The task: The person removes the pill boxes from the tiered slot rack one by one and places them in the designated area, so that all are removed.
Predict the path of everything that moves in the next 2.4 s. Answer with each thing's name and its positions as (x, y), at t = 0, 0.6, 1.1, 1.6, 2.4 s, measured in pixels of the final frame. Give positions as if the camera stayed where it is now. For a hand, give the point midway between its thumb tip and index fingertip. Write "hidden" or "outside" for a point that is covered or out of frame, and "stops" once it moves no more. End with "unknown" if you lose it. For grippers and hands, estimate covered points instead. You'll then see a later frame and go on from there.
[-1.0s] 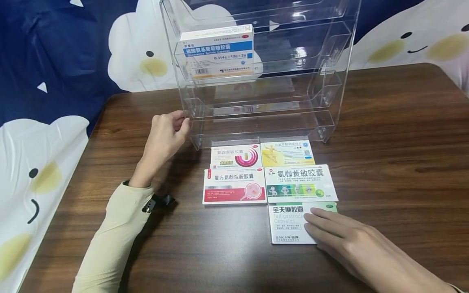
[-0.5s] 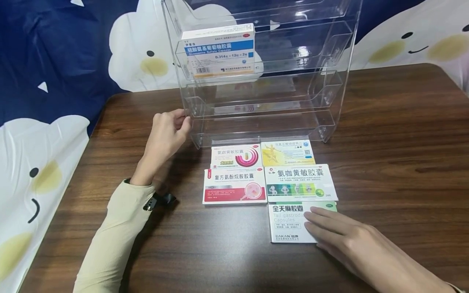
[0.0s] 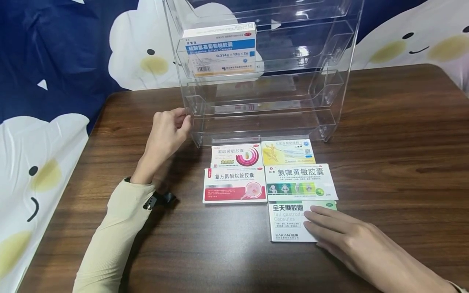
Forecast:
right hand: (315, 233) (315, 233) (316, 231) (313, 110) (260, 40)

